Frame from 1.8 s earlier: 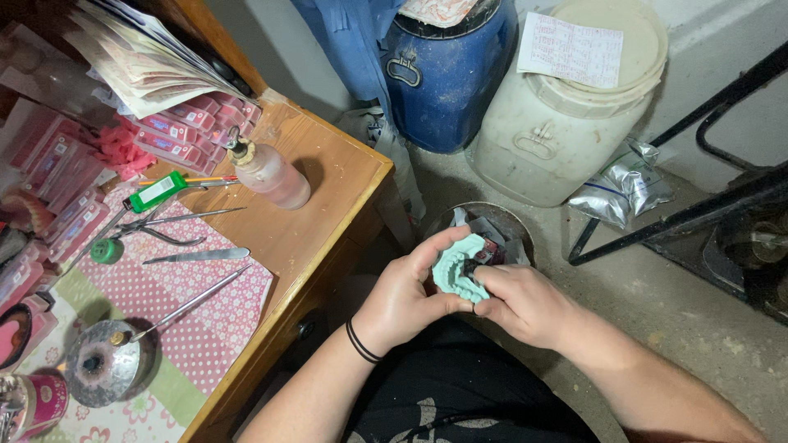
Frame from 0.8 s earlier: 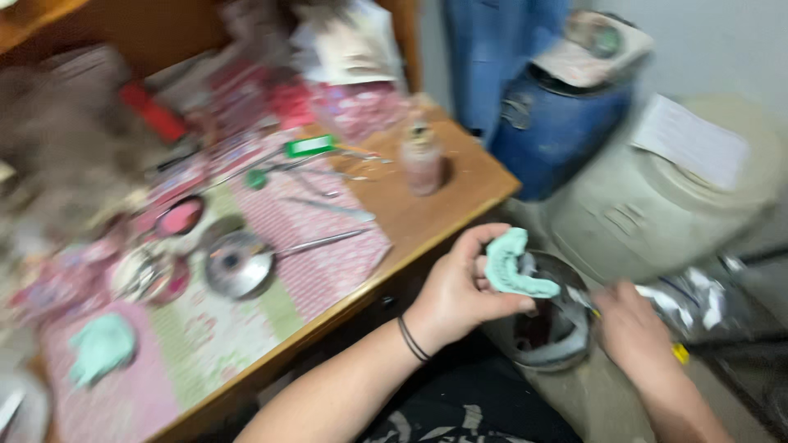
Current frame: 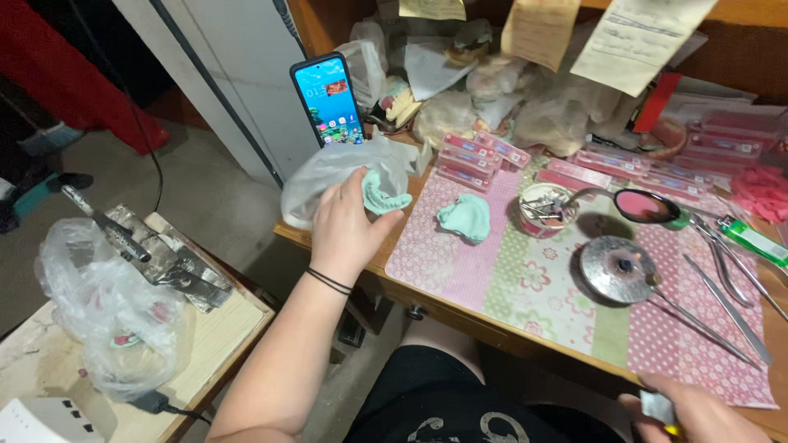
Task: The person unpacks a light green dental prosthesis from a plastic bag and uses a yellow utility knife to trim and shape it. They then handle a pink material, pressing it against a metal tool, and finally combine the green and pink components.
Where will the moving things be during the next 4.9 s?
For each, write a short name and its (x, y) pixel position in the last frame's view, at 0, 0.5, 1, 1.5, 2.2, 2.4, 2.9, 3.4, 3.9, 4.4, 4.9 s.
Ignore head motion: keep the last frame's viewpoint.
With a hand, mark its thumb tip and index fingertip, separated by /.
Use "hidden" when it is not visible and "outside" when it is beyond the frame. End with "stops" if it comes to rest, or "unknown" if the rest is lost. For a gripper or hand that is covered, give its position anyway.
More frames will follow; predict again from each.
U-shaped light green dental cast: (380, 194) (373, 182) (366, 185) (366, 185) (366, 185) hidden hidden hidden hidden hidden hidden
rounded light green dental cast: (464, 217) (464, 217) (464, 217) (481, 222) (742, 428) outside outside outside outside outside outside
yellow utility knife: (670, 426) (631, 386) (654, 386) (715, 366) (708, 355) stops
left hand: (398, 213)/(363, 169) (377, 193)/(355, 175) (470, 253)/(440, 189) (489, 264)/(472, 194) outside outside outside outside outside outside outside
right hand: (648, 420)/(646, 368) (596, 381)/(604, 347) (612, 377)/(625, 360) (649, 369)/(666, 334) outside/(749, 420) outside outside outside outside outside outside

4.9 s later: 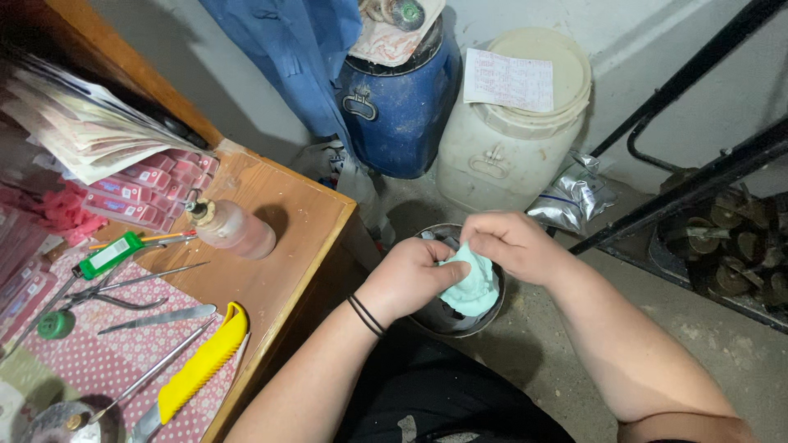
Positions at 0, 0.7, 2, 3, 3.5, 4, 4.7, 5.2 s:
rounded light green dental cast: (470, 281) (457, 253) (453, 264) (436, 244) (432, 247) (413, 250) outside outside
yellow utility knife: (195, 369) (195, 369) (195, 369) (195, 369) (195, 369) (195, 369) (195, 369) (246, 328)
left hand: (464, 269)/(458, 281) (451, 253)/(452, 231) (459, 258)/(458, 244) (440, 250)/(428, 224) (427, 249)/(416, 234) (422, 261)/(404, 233) outside outside
right hand: (465, 236)/(465, 252) (495, 217)/(480, 256) (474, 231)/(471, 271) (467, 239)/(470, 282) (465, 250)/(458, 274) (456, 268)/(457, 251) (226, 377)/(201, 372) (243, 358)/(201, 337)

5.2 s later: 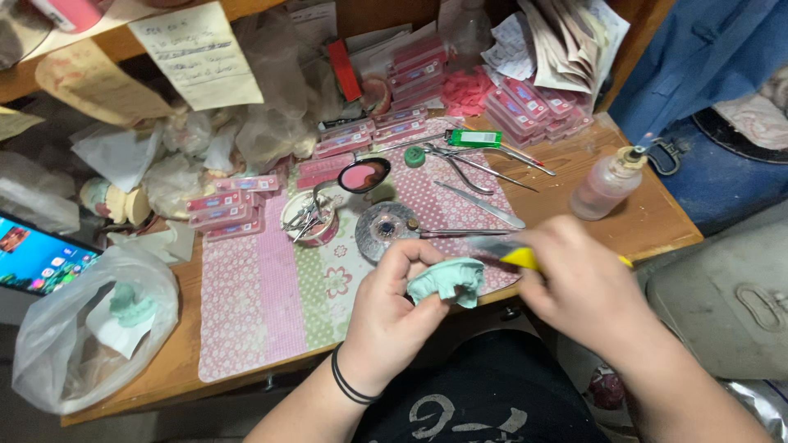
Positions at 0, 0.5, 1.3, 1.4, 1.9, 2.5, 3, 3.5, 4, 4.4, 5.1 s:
rounded light green dental cast: (446, 282) (684, 335) (766, 349) (767, 346) (738, 344) (748, 359) (725, 351) (714, 330) (696, 315) (712, 328) (720, 331)
yellow utility knife: (542, 258) (762, 395) outside outside outside (758, 376) (746, 367) (734, 357) (710, 342) (719, 351) (741, 353)
left hand: (447, 295)/(441, 269) (663, 338)/(688, 309) (779, 360)/(776, 325) outside/(784, 325) (750, 324)/(757, 329) (769, 332)/(771, 346) (746, 327)/(751, 339) (728, 299)/(738, 312) (702, 284)/(712, 292) (730, 302)/(739, 313) (740, 325)/(743, 306)
right hand: (531, 277)/(515, 238) (681, 358)/(701, 344) outside outside (742, 401)/(766, 357) (722, 406)/(718, 352) (695, 386)/(688, 344) (683, 377)/(717, 340) (685, 337)/(691, 341) (667, 371)/(709, 339) (721, 384)/(721, 342)

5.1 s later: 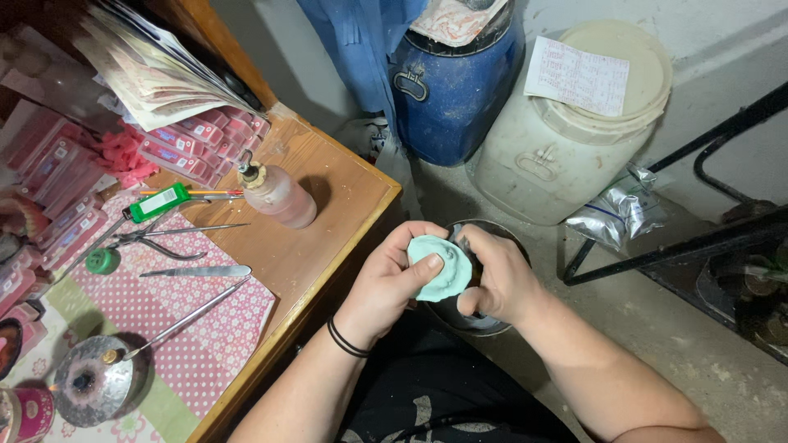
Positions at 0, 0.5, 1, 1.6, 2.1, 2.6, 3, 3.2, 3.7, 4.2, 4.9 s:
yellow utility knife: (473, 267) hidden hidden (467, 259) (508, 261) hidden hidden hidden hidden (493, 269) hidden
right hand: (453, 319)/(464, 262) (446, 276)/(461, 273) (445, 267)/(458, 279) (453, 266)/(465, 271) (498, 246)/(475, 242) (466, 267)/(459, 267) (469, 262)/(460, 270) (465, 262)/(460, 279) (476, 264)/(474, 283) (476, 342)/(479, 250) (457, 305)/(460, 268)

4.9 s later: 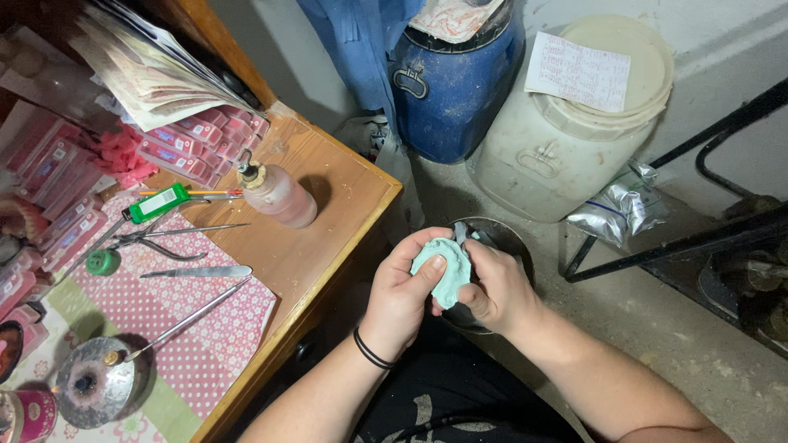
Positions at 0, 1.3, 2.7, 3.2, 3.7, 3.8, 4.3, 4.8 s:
rounded light green dental cast: (442, 271) (446, 270) (448, 268) (445, 260) (435, 256) (436, 260) (453, 263) (453, 263)
yellow utility knife: hidden hidden hidden hidden hidden (469, 256) (489, 259) (489, 264)
left hand: (445, 258)/(449, 232) (444, 260)/(452, 236) (443, 260)/(445, 241) (447, 268)/(434, 243) (438, 261)/(422, 242) (442, 263)/(428, 245) (460, 277)/(455, 235) (458, 277)/(450, 239)
right hand: (457, 304)/(460, 266) (454, 321)/(464, 276) (457, 282)/(466, 278) (463, 266)/(471, 260) (459, 254)/(461, 275) (461, 252)/(459, 280) (476, 269)/(470, 251) (469, 259)/(476, 270)

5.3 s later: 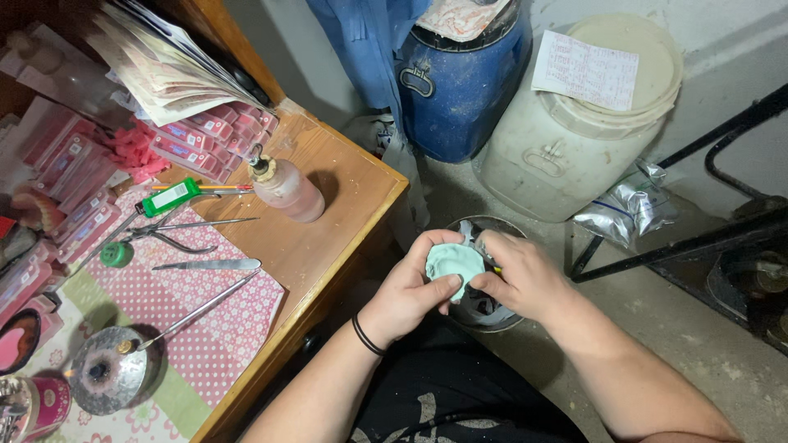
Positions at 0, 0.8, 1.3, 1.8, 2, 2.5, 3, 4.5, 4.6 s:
rounded light green dental cast: (454, 267) (460, 265) (456, 266) (450, 263) (449, 262) (451, 261) (442, 253) (451, 264) (456, 268)
left hand: (460, 280)/(461, 241) (472, 303)/(458, 227) (473, 302)/(464, 238) (468, 294)/(454, 240) (467, 290)/(453, 239) (468, 294)/(449, 233) (466, 286)/(437, 224) (471, 293)/(454, 231) (471, 297)/(459, 235)
right hand: (463, 278)/(494, 265) (479, 317)/(481, 235) (471, 299)/(479, 249) (465, 295)/(487, 253) (464, 292)/(479, 261) (472, 278)/(469, 278) (476, 274)/(477, 269) (471, 277)/(498, 296) (488, 272)/(498, 296)

